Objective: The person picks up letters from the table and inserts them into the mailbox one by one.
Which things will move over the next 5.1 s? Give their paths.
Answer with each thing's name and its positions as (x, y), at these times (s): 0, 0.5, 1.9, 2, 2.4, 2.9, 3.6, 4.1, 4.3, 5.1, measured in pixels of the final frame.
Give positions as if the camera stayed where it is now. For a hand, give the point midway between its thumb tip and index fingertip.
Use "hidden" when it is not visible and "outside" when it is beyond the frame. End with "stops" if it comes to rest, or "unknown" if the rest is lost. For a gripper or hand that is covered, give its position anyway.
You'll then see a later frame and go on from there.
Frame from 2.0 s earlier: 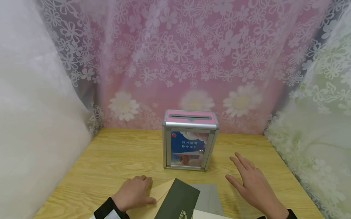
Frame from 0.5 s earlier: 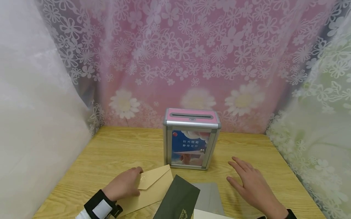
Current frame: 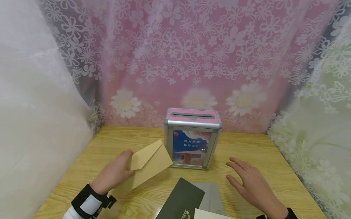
yellow envelope: (141, 168) (157, 151) (195, 85) (197, 84) (198, 86) (198, 87) (195, 102) (195, 106) (195, 108) hidden
left hand: (138, 164) (149, 154) (183, 94) (185, 93) (187, 93) (188, 94) (182, 85) (187, 96) (187, 102) (186, 113)
right hand: (227, 170) (213, 164) (206, 95) (207, 94) (208, 94) (209, 96) (207, 108) (210, 98) (207, 104) (206, 113)

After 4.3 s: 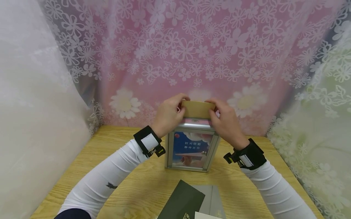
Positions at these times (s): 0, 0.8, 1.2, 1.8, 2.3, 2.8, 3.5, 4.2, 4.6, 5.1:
dark green envelope: (181, 204) (181, 204) (181, 204) (181, 204) (181, 204) (181, 204) (180, 207) (173, 205) (171, 205) (170, 205)
left hand: (189, 104) (188, 114) (179, 113) (161, 126) (162, 154) (176, 186) (179, 196) (177, 196) (175, 195) (179, 195)
right hand: (209, 105) (208, 115) (218, 116) (228, 127) (225, 141) (221, 151) (222, 155) stops

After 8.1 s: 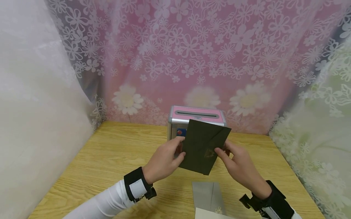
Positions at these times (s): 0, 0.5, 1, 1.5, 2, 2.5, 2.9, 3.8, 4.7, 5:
dark green envelope: (203, 147) (203, 137) (207, 113) (208, 89) (206, 84) (203, 91) (204, 99) (199, 107) hidden hidden
left hand: (188, 147) (188, 144) (191, 120) (190, 99) (190, 93) (189, 99) (190, 106) (187, 99) (185, 111) (183, 112)
right hand: (217, 148) (218, 141) (221, 119) (223, 98) (220, 90) (217, 96) (221, 86) (215, 103) (212, 112) (217, 113)

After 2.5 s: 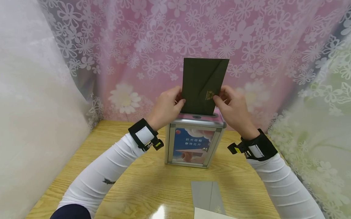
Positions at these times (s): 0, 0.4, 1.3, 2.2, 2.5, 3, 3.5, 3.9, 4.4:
dark green envelope: (202, 90) (203, 98) (198, 107) hidden hidden hidden hidden hidden hidden
left hand: (188, 98) (189, 105) (186, 98) (184, 111) (182, 112) (178, 124) (185, 152) (193, 173) (209, 205)
right hand: (216, 95) (221, 85) (214, 102) (212, 111) (216, 113) (229, 121) (232, 132) (228, 142) (226, 151)

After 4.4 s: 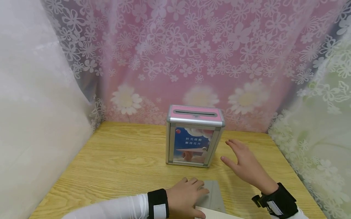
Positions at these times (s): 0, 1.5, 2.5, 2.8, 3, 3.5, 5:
cream envelope: (214, 215) (212, 212) (209, 208) (207, 204) (212, 198) (216, 163) (213, 100)
left hand: (209, 203) (202, 210) (200, 197) (196, 189) (194, 184) (189, 160) (186, 112)

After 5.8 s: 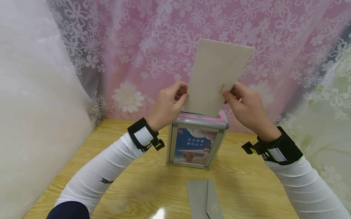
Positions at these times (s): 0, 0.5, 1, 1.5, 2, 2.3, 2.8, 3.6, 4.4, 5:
cream envelope: (215, 79) (211, 83) (208, 89) (200, 100) (204, 104) (202, 107) hidden hidden hidden hidden
left hand: (191, 93) (189, 97) (189, 101) (188, 97) (190, 105) (190, 100) (189, 103) (195, 125) (206, 188) (200, 194)
right hand: (224, 91) (220, 91) (218, 96) (215, 108) (219, 100) (218, 102) (216, 106) (231, 116) (239, 141) (236, 151)

